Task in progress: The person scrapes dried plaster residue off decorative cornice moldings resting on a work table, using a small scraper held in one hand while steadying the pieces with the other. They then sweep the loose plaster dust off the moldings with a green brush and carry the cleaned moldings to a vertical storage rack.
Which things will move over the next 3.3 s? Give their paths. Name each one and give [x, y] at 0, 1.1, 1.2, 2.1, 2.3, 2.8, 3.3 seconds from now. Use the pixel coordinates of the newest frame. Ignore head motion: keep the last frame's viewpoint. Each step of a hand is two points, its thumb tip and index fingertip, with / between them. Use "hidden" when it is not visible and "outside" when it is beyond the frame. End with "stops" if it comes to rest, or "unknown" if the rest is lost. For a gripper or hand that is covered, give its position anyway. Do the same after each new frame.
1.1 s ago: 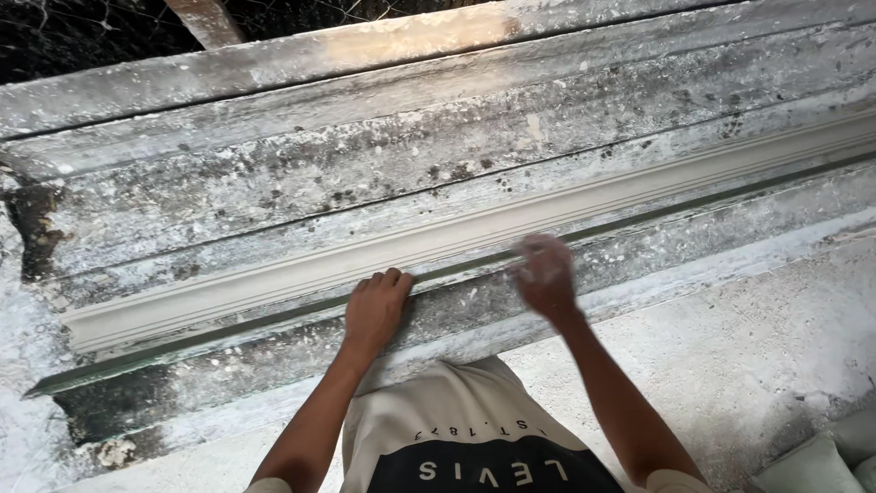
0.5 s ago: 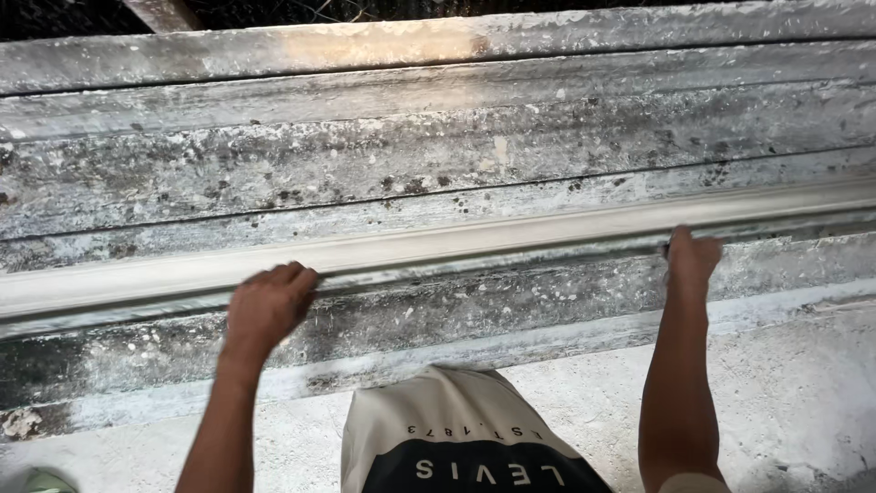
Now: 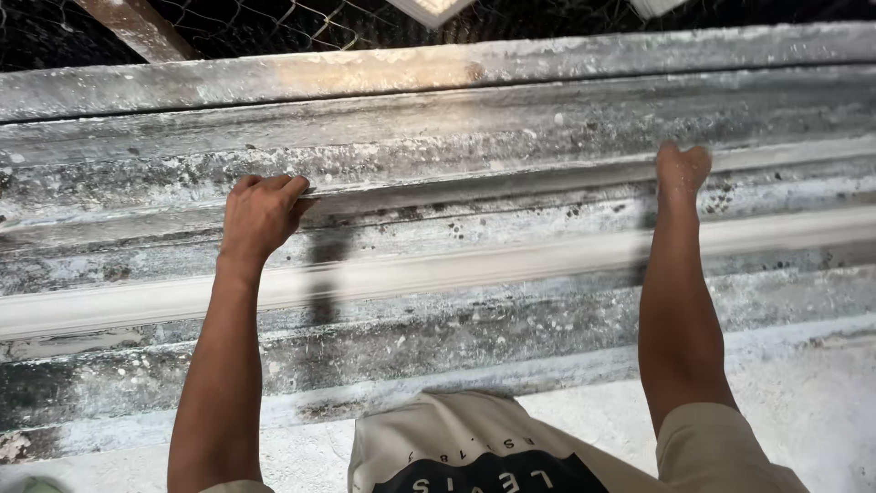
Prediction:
long white plaster cornice molding: [493, 263] [493, 263] [493, 263] [493, 263] [468, 269] [479, 272] [497, 277]
long gray plaster-stained mold strip: [493, 186] [459, 168] [475, 169] stops
left hand: [315, 201]/[300, 193] [334, 168]/[319, 141] [336, 188]/[322, 161] [327, 260]/[310, 247] [292, 244]/[273, 248] [294, 261]/[254, 264] [279, 291]/[229, 312]
right hand: [667, 129]/[671, 146] [596, 190]/[626, 172] [605, 219]/[627, 201] [571, 235]/[581, 228] [615, 213]/[632, 209] [636, 223]/[639, 227] [735, 227]/[777, 243]

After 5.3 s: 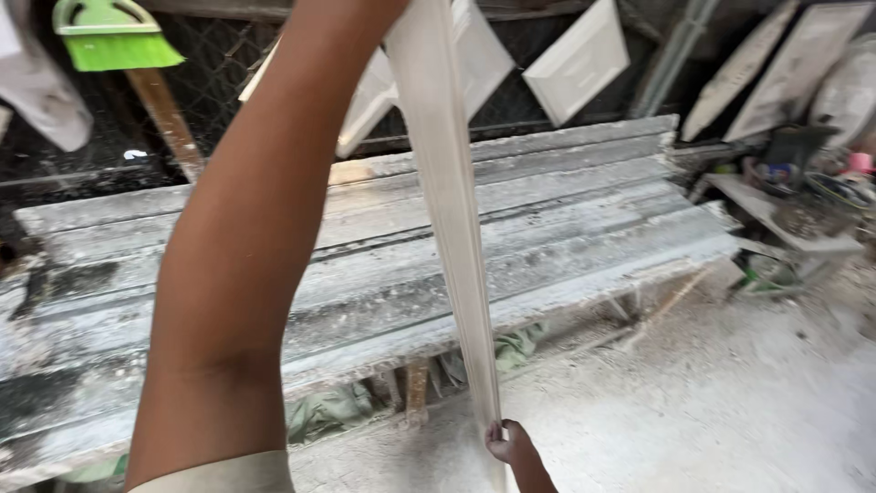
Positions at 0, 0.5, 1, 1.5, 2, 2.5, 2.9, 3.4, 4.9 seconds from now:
long white plaster cornice molding: [449, 192] [515, 237] [633, 318] [692, 369] outside outside hidden hidden hidden
right hand: [496, 409]/[485, 414] [557, 427]/[545, 415] [621, 358]/[629, 333] [694, 380]/[720, 374] outside outside unknown

